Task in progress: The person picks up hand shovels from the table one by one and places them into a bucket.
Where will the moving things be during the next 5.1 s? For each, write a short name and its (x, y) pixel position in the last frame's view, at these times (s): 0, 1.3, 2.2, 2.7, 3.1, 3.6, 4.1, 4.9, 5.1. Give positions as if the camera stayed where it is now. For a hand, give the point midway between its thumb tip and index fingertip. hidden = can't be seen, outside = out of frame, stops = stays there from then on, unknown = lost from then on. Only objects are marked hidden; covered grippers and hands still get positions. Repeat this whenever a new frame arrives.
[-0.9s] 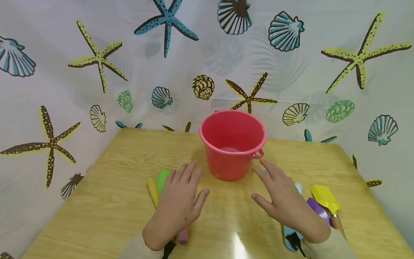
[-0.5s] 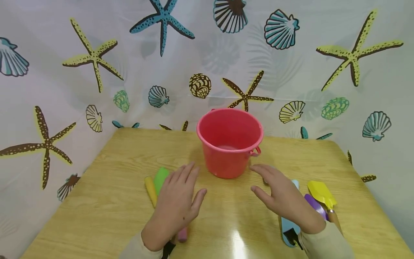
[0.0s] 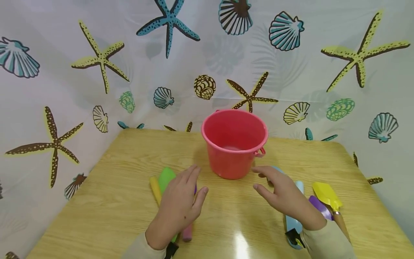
pink plastic bucket: (234, 145) (234, 145) (235, 144) (237, 144) (236, 148) (236, 153) stops
left hand: (205, 174) (206, 178) (204, 180) (203, 182) (203, 182) (203, 183) (203, 183) (201, 181) (199, 183)
right hand: (250, 174) (249, 160) (243, 154) (248, 150) (250, 153) (251, 163) (248, 168) (239, 179) (239, 180)

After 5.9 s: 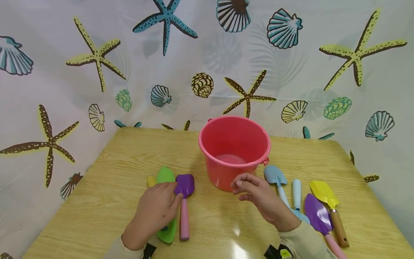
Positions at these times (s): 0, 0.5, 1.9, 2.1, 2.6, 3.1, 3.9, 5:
purple square shovel with pink handle: (184, 205) (184, 205) (184, 205) (184, 205) (185, 203) (185, 201) (185, 186) (169, 160)
left hand: (183, 186) (184, 191) (189, 209) (189, 214) (192, 223) (189, 217) (183, 196) (165, 168)
right hand: (235, 180) (234, 180) (237, 188) (236, 188) (236, 188) (235, 189) (244, 185) (252, 182)

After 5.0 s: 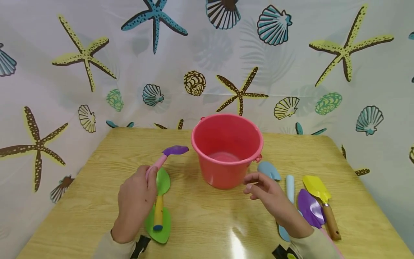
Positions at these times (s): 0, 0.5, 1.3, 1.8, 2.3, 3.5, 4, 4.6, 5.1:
purple square shovel with pink handle: (161, 160) (152, 149) (157, 139) (175, 142) (183, 145) (195, 150) (196, 150) (204, 149) (209, 149)
left hand: (158, 167) (146, 157) (147, 152) (164, 152) (172, 151) (187, 147) (189, 146) (198, 145) (205, 147)

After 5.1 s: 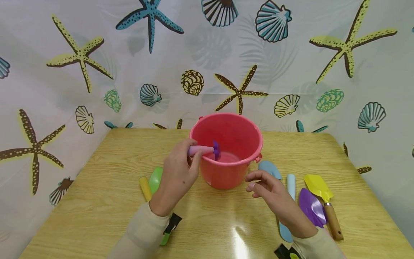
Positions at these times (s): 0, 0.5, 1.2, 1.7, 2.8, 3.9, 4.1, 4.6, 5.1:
left hand: (203, 148) (206, 150) (206, 150) (198, 150) (179, 164) (168, 183) (167, 185) (163, 194) (161, 204)

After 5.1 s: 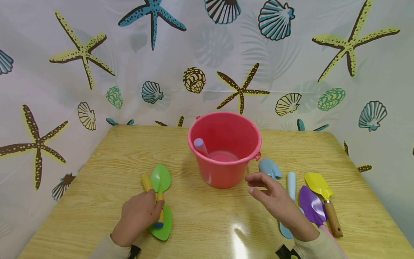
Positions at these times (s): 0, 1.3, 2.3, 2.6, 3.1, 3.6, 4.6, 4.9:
green shovel with yellow handle: (160, 196) (157, 198) (155, 191) (157, 189) (155, 188) (155, 181) (149, 157) (149, 148)
left hand: (162, 201) (161, 208) (158, 197) (159, 198) (158, 196) (157, 188) (150, 165) (148, 157)

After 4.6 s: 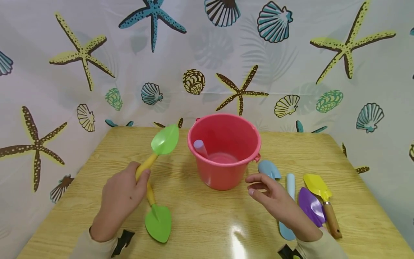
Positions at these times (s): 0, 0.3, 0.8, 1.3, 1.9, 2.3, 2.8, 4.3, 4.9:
green shovel with yellow handle: (151, 159) (150, 149) (162, 141) (174, 139) (181, 140) (184, 142) (192, 143) (204, 148) (206, 152)
left hand: (150, 166) (148, 158) (159, 149) (172, 145) (179, 144) (181, 145) (185, 144) (195, 145) (195, 144)

